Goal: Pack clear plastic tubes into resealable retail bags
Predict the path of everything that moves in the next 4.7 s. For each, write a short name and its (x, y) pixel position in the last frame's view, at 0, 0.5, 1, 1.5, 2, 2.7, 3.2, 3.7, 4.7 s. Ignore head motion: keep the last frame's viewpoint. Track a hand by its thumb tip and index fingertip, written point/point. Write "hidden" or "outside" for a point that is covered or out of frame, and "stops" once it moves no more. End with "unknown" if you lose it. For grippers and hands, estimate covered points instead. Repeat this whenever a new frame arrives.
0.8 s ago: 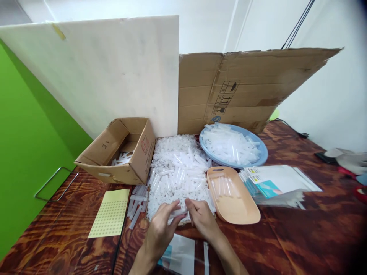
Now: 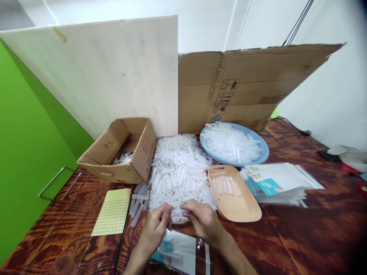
clear retail bag with teal and white card: (179, 252) (179, 252) (183, 255) (165, 264) (178, 254) (175, 210) (190, 246) (185, 239) (206, 230)
clear plastic tube with cap: (177, 212) (175, 222) (208, 209) (197, 229) (182, 240) hidden hidden hidden hidden
white adhesive backing strip: (207, 258) (207, 258) (206, 257) (187, 235) (193, 222) hidden hidden (170, 198) (127, 139)
left hand: (172, 209)/(176, 211) (170, 226)/(173, 221) (176, 265)/(177, 236) outside/(159, 248) (181, 272)/(178, 229) (177, 219)/(173, 202) (185, 211)/(191, 206) (165, 189)/(169, 193) (156, 235)/(160, 236)
right hand: (185, 212)/(179, 209) (182, 221)/(178, 226) (207, 212)/(201, 211) (198, 231)/(196, 227) (186, 224)/(185, 223) (195, 204)/(188, 197) (186, 207)/(180, 210) (181, 210)/(174, 212) (207, 198)/(202, 197)

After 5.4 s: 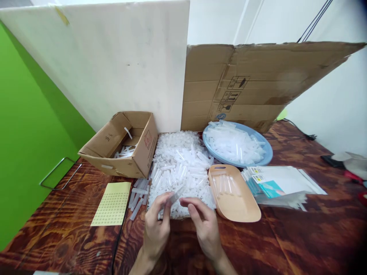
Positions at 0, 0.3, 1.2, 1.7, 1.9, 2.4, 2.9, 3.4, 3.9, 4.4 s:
clear retail bag with teal and white card: (174, 199) (178, 201) (179, 209) (179, 215) (179, 214) (178, 214) (178, 219) (173, 222) (204, 241) hidden
left hand: (171, 206)/(173, 195) (170, 200)/(171, 194) (170, 230)/(170, 231) (171, 233)/(171, 238) (171, 233)/(171, 239) (170, 228)/(170, 241) (167, 224)/(171, 231) (174, 235)/(176, 236) (201, 254)/(200, 253) (196, 221)/(199, 234)
right hand: (191, 205)/(183, 199) (190, 197)/(188, 196) (193, 228)/(193, 231) (193, 233)/(195, 240) (193, 232)/(194, 240) (189, 226)/(192, 238) (191, 221)/(193, 238) (183, 228)/(182, 225) (221, 226)/(207, 219) unknown

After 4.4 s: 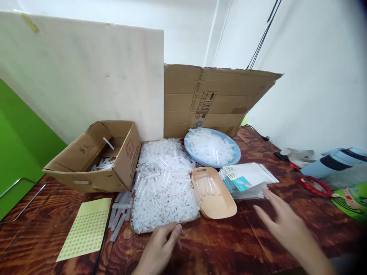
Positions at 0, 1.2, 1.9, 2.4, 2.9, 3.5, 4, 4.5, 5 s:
clear retail bag with teal and white card: (250, 176) (169, 223) (170, 241) (161, 243) (168, 266) (168, 262) stops
clear plastic tube: hidden (202, 182) (180, 225) (168, 230) hidden hidden hidden hidden hidden
clear plastic tube with cap: hidden hidden hidden hidden hidden (154, 183) (157, 196) (159, 201) (142, 209)
left hand: (181, 226)/(185, 241) (160, 219)/(150, 225) (158, 220)/(153, 231) (151, 220)/(146, 230) (155, 250)/(156, 244) (156, 185)/(157, 183) (161, 200)/(166, 193) (158, 205)/(163, 199) (143, 210)/(147, 208)

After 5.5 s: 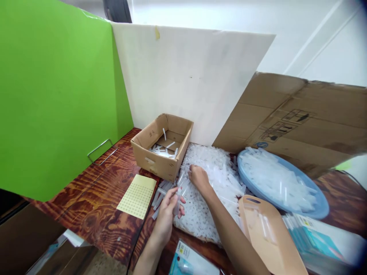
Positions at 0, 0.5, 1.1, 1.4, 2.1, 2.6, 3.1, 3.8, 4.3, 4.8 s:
clear retail bag with teal and white card: (194, 264) (194, 264) (194, 264) (194, 264) (194, 264) (194, 264) outside (185, 273) (183, 268) (184, 269)
clear plastic tube: hidden hidden hidden hidden hidden hidden hidden outside (193, 270) (193, 271)
clear plastic tube with cap: (179, 183) (185, 193) (206, 210) (209, 218) (219, 238) (225, 250) outside outside outside outside
left hand: (179, 193)/(181, 188) (185, 190)/(185, 194) (208, 212)/(206, 203) (210, 223)/(209, 205) (213, 242)/(217, 232) (217, 254)/(217, 265) outside/(188, 263) outside/(188, 250) (194, 269)/(186, 246) (195, 270)/(187, 248)
right hand: (190, 171)/(189, 170) (202, 187)/(199, 187) (214, 211)/(211, 209) (216, 213)/(217, 232) (229, 247)/(221, 241) (235, 257)/(225, 253) outside outside outside outside

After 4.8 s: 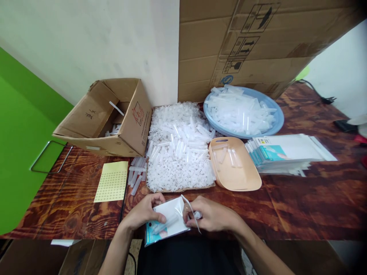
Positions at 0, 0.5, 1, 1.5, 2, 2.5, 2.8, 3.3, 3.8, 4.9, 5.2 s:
clear plastic tube: (169, 223) (168, 224) (167, 225) (167, 226) (166, 226) (166, 226) (167, 227) (169, 226) (171, 231) hidden hidden
clear plastic tube with cap: (196, 215) (197, 215) (197, 215) (196, 215) (196, 215) (197, 216) (199, 214) (196, 208) (193, 216) (202, 213) (208, 208)
left hand: (169, 223)/(164, 208) (168, 223)/(164, 207) (169, 225)/(164, 208) (169, 226)/(164, 209) (169, 225)/(165, 209) (169, 225)/(164, 209) (169, 227)/(164, 210) (169, 222)/(163, 207) (171, 226)/(166, 211) (170, 217)/(165, 211) (170, 213)/(166, 210)
right hand: (189, 226)/(187, 224) (189, 224)/(185, 223) (190, 225)/(185, 225) (191, 224)/(187, 227) (190, 223)/(186, 225) (188, 221)/(187, 223) (185, 222)/(181, 221) (179, 217)/(175, 213) (182, 236)/(174, 225) (186, 214)/(186, 216) (193, 208)/(193, 209)

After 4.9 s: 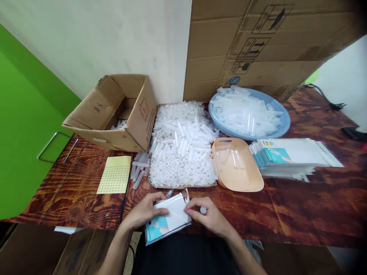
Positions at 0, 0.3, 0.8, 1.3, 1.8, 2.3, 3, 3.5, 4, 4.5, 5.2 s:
clear retail bag with teal and white card: (167, 218) (168, 215) (169, 217) (169, 217) (170, 216) (170, 214) (169, 213) (169, 211) stops
left hand: (170, 212)/(166, 206) (171, 208)/(167, 205) (174, 211)/(173, 206) (174, 210)/(171, 206) (172, 208)/(169, 204) (172, 206)/(170, 203) (171, 204)/(169, 201) (169, 202)/(168, 200) stops
right hand: (187, 209)/(187, 212) (194, 204)/(193, 206) (193, 221)/(189, 220) (192, 220)/(188, 220) (192, 216)/(188, 218) (192, 213)/(187, 215) (191, 211)/(186, 213) (189, 218)/(187, 210) (186, 212)/(187, 210) (186, 211)/(186, 208) (186, 209)/(187, 206)

